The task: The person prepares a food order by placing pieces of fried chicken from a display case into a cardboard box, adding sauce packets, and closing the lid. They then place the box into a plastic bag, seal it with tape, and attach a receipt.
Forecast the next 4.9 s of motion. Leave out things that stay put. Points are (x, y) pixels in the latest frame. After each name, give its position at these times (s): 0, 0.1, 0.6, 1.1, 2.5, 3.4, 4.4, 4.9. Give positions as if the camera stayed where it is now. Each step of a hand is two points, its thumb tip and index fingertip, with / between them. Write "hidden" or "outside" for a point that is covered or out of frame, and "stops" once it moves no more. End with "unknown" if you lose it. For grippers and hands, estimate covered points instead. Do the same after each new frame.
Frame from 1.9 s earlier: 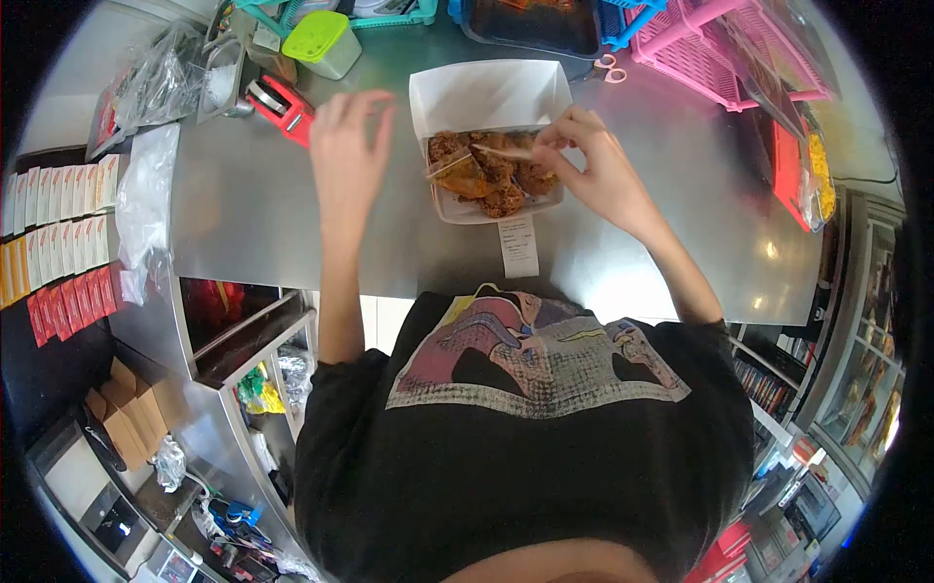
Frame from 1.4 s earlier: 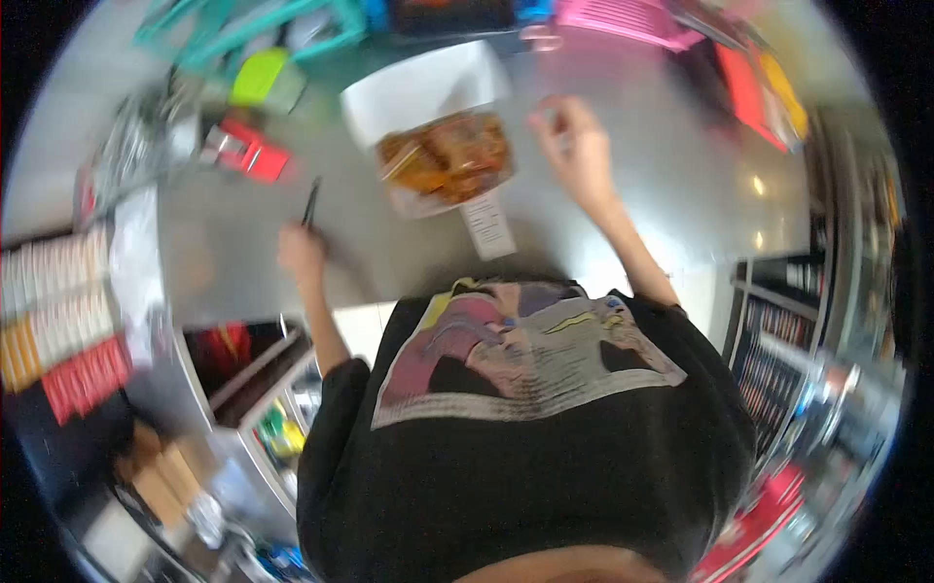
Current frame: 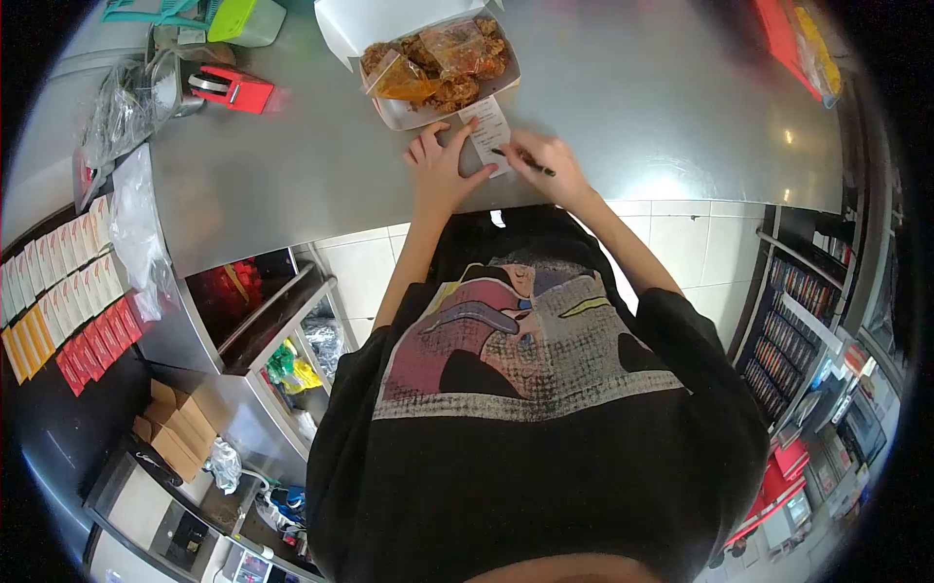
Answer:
printed cardboard chicken box: (426, 58) (426, 58) (426, 58) (441, 74) (438, 78) (438, 71) (237, 173) (206, 186)
dark pen: (525, 162) (537, 151) (575, 53) stops
white paper receipt: (489, 134) (490, 133) (316, 173) stops
left hand: (493, 169)/(475, 125) (493, 167)/(475, 123) (330, 20)/(324, 22) (357, 88)/(361, 73) (414, 118)/(415, 91) (444, 115)/(451, 93) (266, 180)/(243, 146) (231, 187)/(205, 159)
right hand: (506, 151)/(520, 151) (517, 139)/(529, 144) outside (509, 31)/(512, 36) (501, 91)/(476, 58) (476, 107)/(451, 84) (248, 121)/(249, 109) (249, 94)/(260, 77)

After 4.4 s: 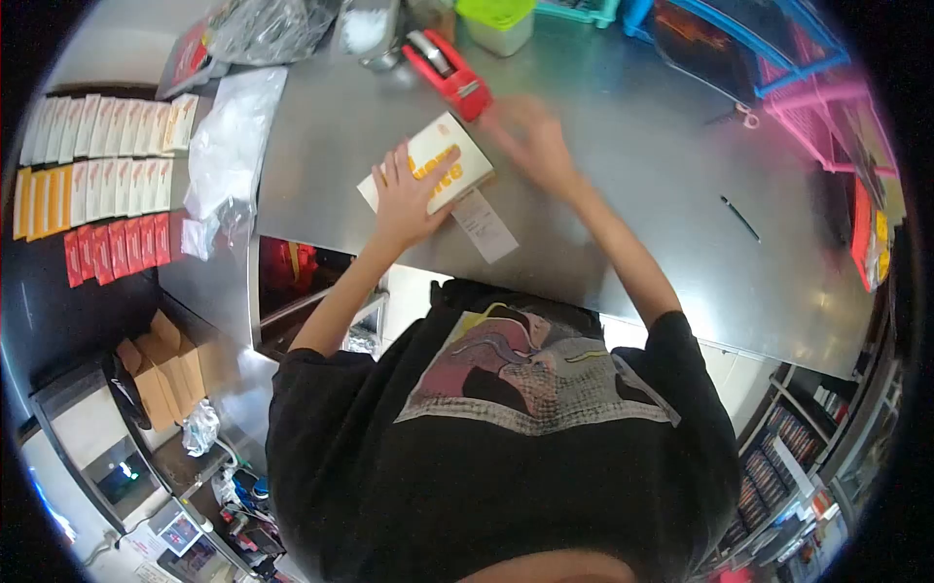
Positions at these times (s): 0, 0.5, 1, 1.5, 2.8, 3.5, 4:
printed cardboard chicken box: (428, 171) (371, 159) stops
strip of clear tape: hidden hidden hidden hidden (514, 91) (533, 91) (562, 116)
left hand: (455, 195)/(456, 148) (401, 177)/(393, 131) (402, 176)/(392, 133) (402, 173)/(392, 130) (402, 179)/(392, 133) (403, 179)/(389, 133) (513, 120)/(519, 112)
right hand: (490, 131)/(493, 118) (500, 103)/(513, 93) (518, 101)/(532, 99) (537, 92)/(555, 91) (508, 91)/(531, 105) (538, 97)/(552, 112) (576, 121)/(574, 127)

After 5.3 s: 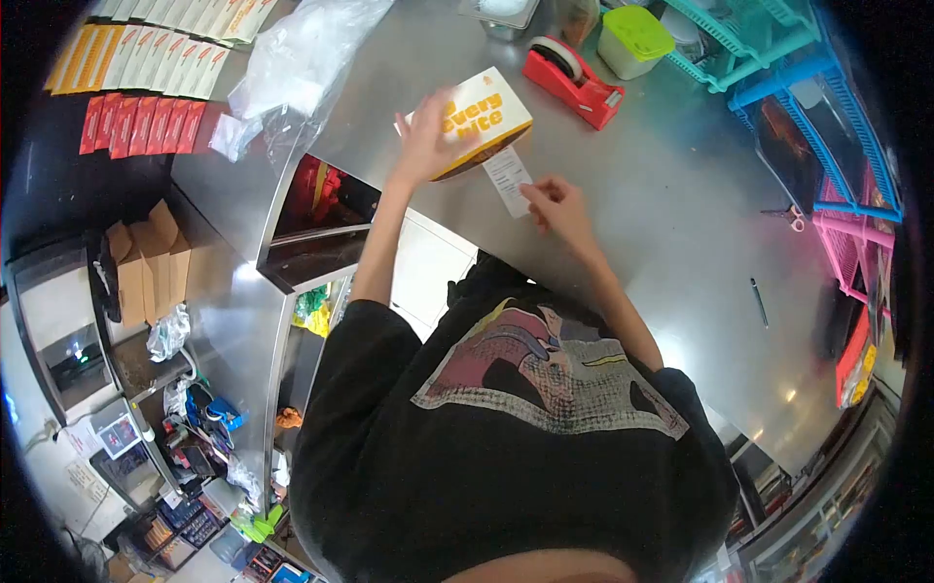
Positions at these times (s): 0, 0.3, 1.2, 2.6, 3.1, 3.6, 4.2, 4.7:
printed cardboard chicken box: (467, 125) (471, 119) (476, 122) (458, 106) (468, 113) stops
strip of clear tape: (522, 188) (528, 189) (512, 155) hidden hidden hidden hidden hidden
clear plastic carrier bag: hidden hidden hidden hidden (282, 57) (284, 55) (252, 69) (479, 362)
left hand: (473, 133)/(428, 79) (485, 156)/(480, 84) (496, 146)/(509, 98) (469, 136)/(474, 73) (281, 123)/(280, 114) (270, 84)/(246, 82) (271, 64)/(262, 24) (460, 236)/(474, 226)
right hand: (522, 188)/(528, 195) (527, 189)/(535, 199) (511, 162)/(523, 169) (563, 111)/(568, 119) (315, 54)/(312, 53) (316, 45)/(316, 38) (277, 55)/(280, 49) (483, 451)/(490, 452)

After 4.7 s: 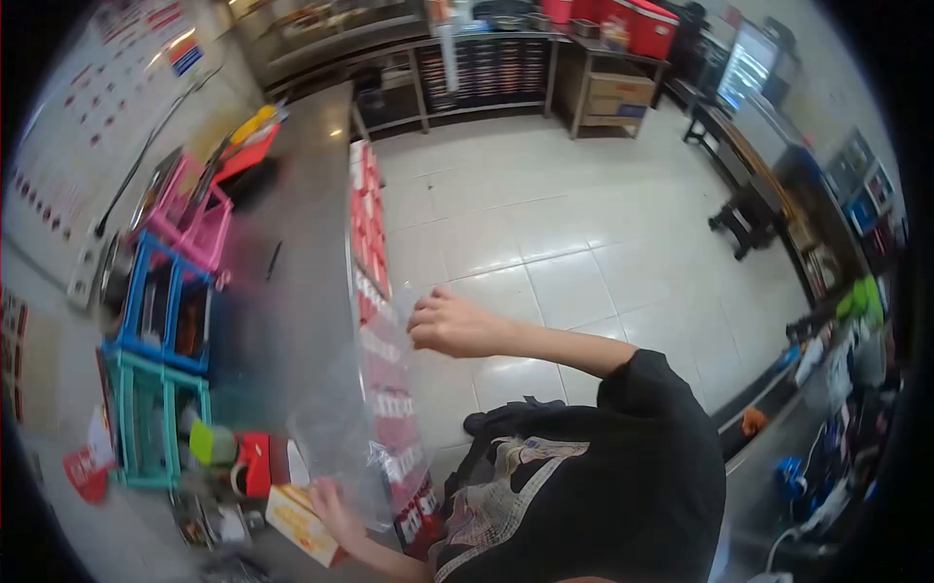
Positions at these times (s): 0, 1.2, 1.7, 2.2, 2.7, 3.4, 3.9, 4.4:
clear plastic carrier bag: (358, 415) (475, 353) (471, 327) (448, 344) (428, 362) (415, 325) (416, 339) (431, 362)
left hand: (329, 478)/(326, 473) (383, 385)/(387, 398) (397, 417)/(391, 450) (443, 396)/(428, 399) (442, 409)/(424, 407) (441, 393)/(423, 386) (458, 366)/(438, 355) (441, 391)/(422, 380)
right hand: (421, 347)/(420, 341) (518, 300)/(526, 300) (510, 256)/(534, 261) (483, 310)/(456, 318) (476, 351)/(473, 344) (474, 356)/(449, 346) (473, 383)/(448, 373) (456, 390)/(430, 365)

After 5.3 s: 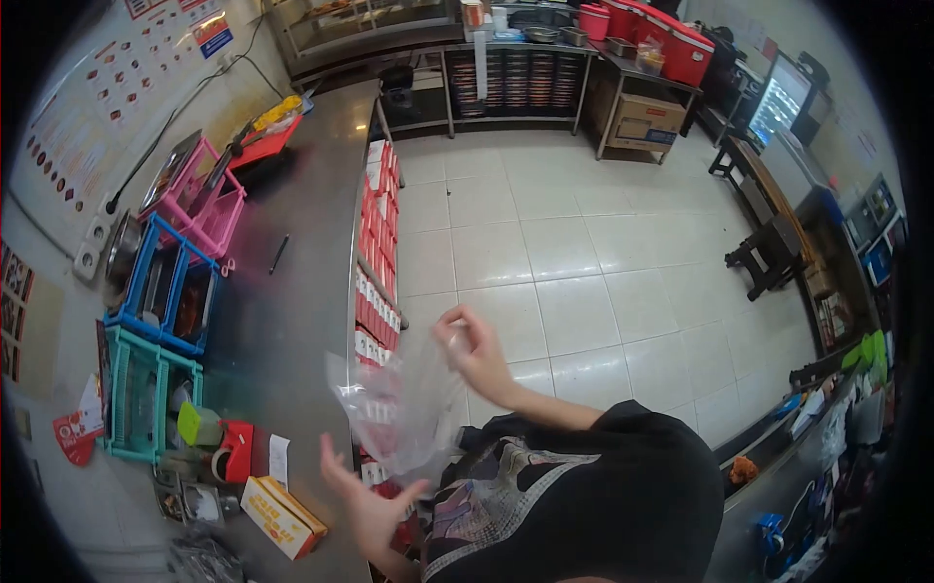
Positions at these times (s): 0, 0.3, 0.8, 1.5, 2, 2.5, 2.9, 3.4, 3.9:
printed cardboard chicken box: (283, 517) (283, 517) (283, 517) (283, 517) (274, 530) (251, 538) (308, 549) (283, 539) (292, 544)
clear plastic carrier bag: (401, 405) (361, 443) (356, 535) outside outside (295, 581) (283, 569) (270, 560) (249, 553)
left hand: (397, 474)/(334, 441) (347, 486)/(334, 467) outside/(367, 576) outside outside outside/(281, 577) outside outside (256, 582)/outside
right hand: (438, 328)/(439, 331) (410, 411)/(387, 409) (349, 445)/(344, 442) (299, 518)/(260, 537) (277, 552)/(238, 561) (226, 560)/(225, 551) (316, 567)/outside (272, 566)/(254, 569) (153, 426)/(154, 425)

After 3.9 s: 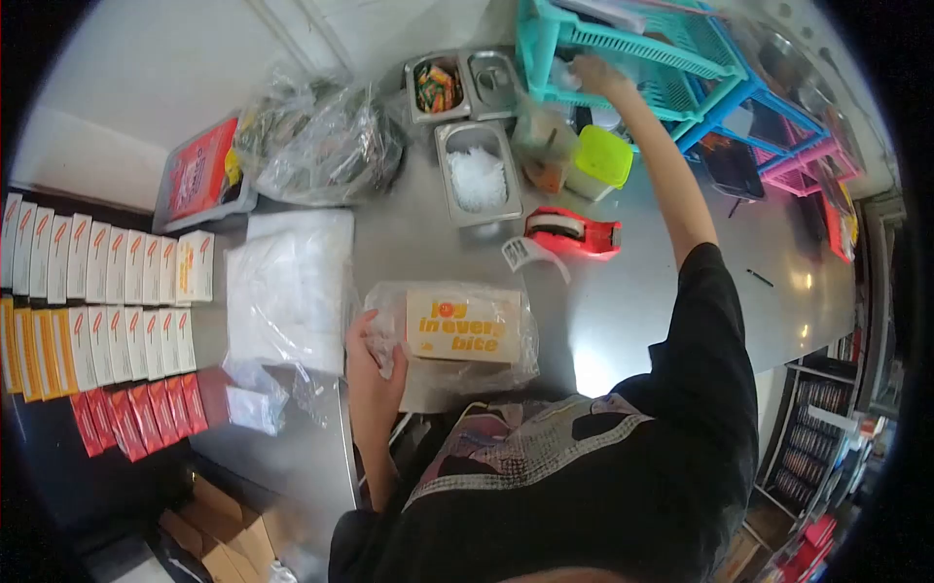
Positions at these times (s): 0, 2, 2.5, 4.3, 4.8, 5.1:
printed cardboard chicken box: (463, 326) (463, 326) (463, 326) (532, 405) (543, 342) (506, 393)
clear plastic carrier bag: (452, 338) (415, 368) (419, 403) (555, 414) (536, 364) (539, 394)
left hand: (399, 347)/(376, 313) (358, 389)/(354, 345) (307, 460)/(312, 379) (499, 360)/(502, 341) (477, 299)/(472, 308) (521, 379)/(543, 361)
right hand: (572, 73)/(571, 73) (455, 353)/(451, 350) (542, 409)/(555, 378) (573, 372)/(572, 355) (525, 362)/(596, 298) (503, 359)/(518, 308)

